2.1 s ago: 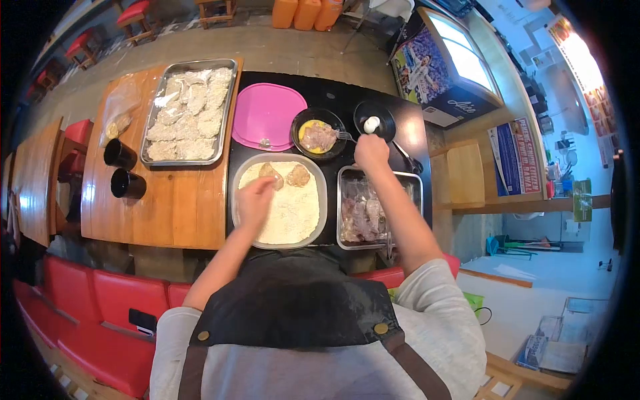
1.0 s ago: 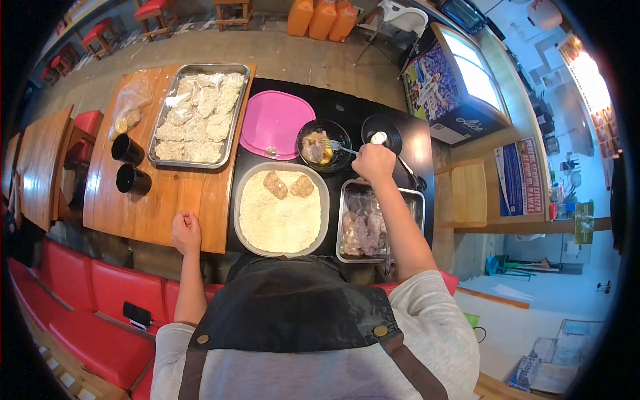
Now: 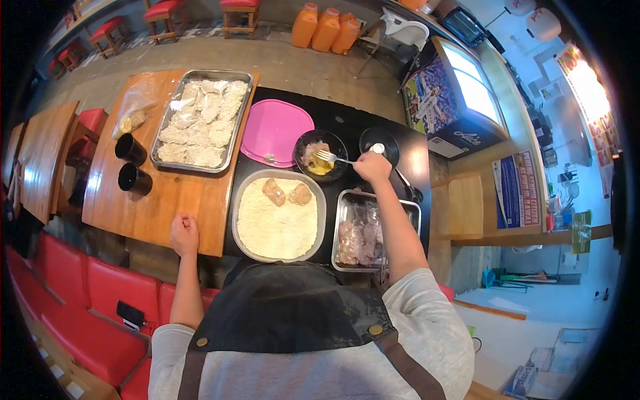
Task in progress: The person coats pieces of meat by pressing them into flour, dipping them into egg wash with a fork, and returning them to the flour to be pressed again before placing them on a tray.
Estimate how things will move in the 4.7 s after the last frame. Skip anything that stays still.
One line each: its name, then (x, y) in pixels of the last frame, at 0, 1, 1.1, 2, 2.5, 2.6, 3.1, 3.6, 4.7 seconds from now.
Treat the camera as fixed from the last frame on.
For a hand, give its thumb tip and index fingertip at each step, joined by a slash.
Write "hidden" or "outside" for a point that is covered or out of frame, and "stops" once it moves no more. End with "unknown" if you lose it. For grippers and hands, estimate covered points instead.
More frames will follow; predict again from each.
metal fork: (338, 159) (346, 158) (349, 157) (328, 162) (334, 157) (334, 160) (344, 153) (337, 169) (359, 152)
broad raw meat piece: hidden (322, 155) (327, 156) hidden hidden hidden hidden hidden (333, 132)
right hand: (359, 163)/(359, 161) (361, 163)/(365, 161) (361, 160)/(364, 158) (341, 165)/(347, 162) (349, 163)/(353, 162) (348, 164)/(352, 163) (352, 162)/(359, 160) (354, 168)/(358, 169) (373, 162)/(376, 163)

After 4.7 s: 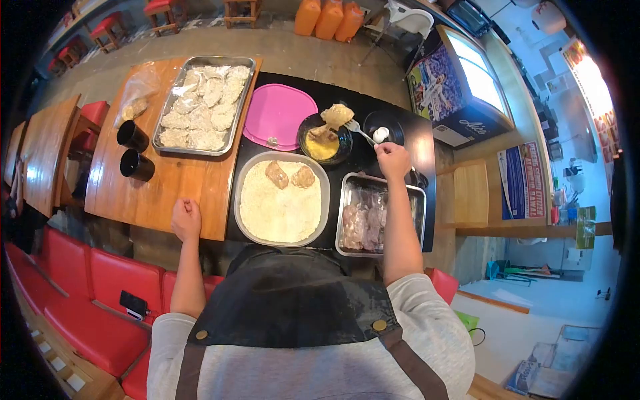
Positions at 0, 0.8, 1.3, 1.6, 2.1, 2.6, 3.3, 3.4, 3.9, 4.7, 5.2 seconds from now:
metal fork: (363, 134) (342, 149) (350, 150) (326, 168) (280, 191) (320, 164) (336, 157) (340, 152) (361, 141) (365, 131) (365, 127)
broad raw meat piece: (337, 115) (322, 132) (330, 130) (298, 152) (257, 192) stops
tapered raw meat piece: hidden hidden hidden hidden hidden hidden (329, 146) (319, 139) (337, 129) (342, 114) (342, 110)
right hand: (377, 144)/(380, 145) (355, 156)/(357, 156) (363, 158)/(365, 160) (346, 174)/(348, 174) (298, 199)/(302, 199) (346, 167)/(344, 165) (348, 158)/(349, 162) (353, 157)/(354, 159) (378, 149)/(378, 147) (381, 139)/(384, 141) (379, 136)/(382, 137)

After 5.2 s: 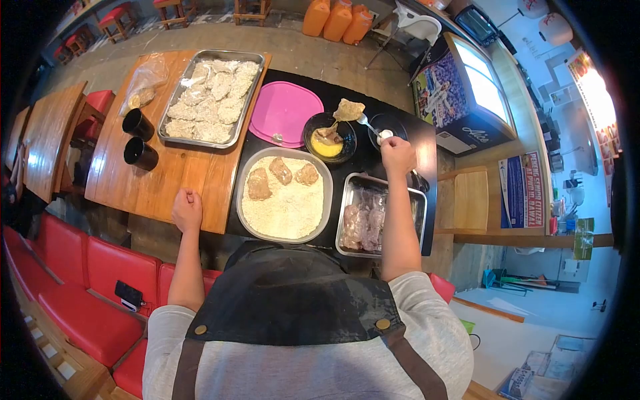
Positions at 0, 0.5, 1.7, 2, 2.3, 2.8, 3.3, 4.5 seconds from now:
metal fork: (371, 127) (362, 139) (308, 203) (323, 196) (347, 147) (345, 151) (348, 157) (348, 157)
tapered raw meat piece: (348, 110) (345, 123) (289, 201) stops
left hand: (194, 189)/(190, 191) (193, 190)/(190, 191) (192, 188)/(189, 189) (192, 188)/(191, 189) (193, 188)/(191, 188) (193, 188)/(190, 188) (194, 188)/(191, 192) (235, 198)/(236, 195)
right hand: (385, 137)/(387, 139) (373, 148)/(374, 147) (325, 215)/(330, 217) (340, 209)/(342, 208) (360, 158)/(362, 159) (357, 160)/(357, 159) (338, 197)/(339, 195) (311, 205)/(312, 192)

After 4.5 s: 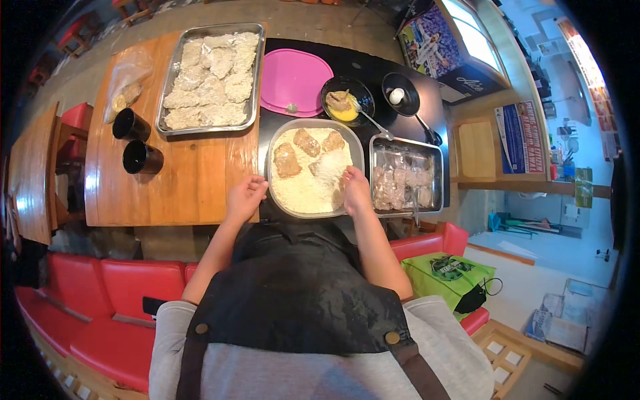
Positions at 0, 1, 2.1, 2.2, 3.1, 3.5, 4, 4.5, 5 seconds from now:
left hand: (265, 181)/(263, 177) (273, 182)/(274, 191) (274, 189)/(274, 194) stops
right hand: (344, 174)/(343, 161) (297, 189)/(294, 194) (308, 186)/(305, 186) (300, 191)/(297, 190) (304, 165)/(302, 158) (294, 184)/(289, 181) (316, 170)/(310, 161) (297, 185)/(294, 183) (306, 177)/(300, 171)

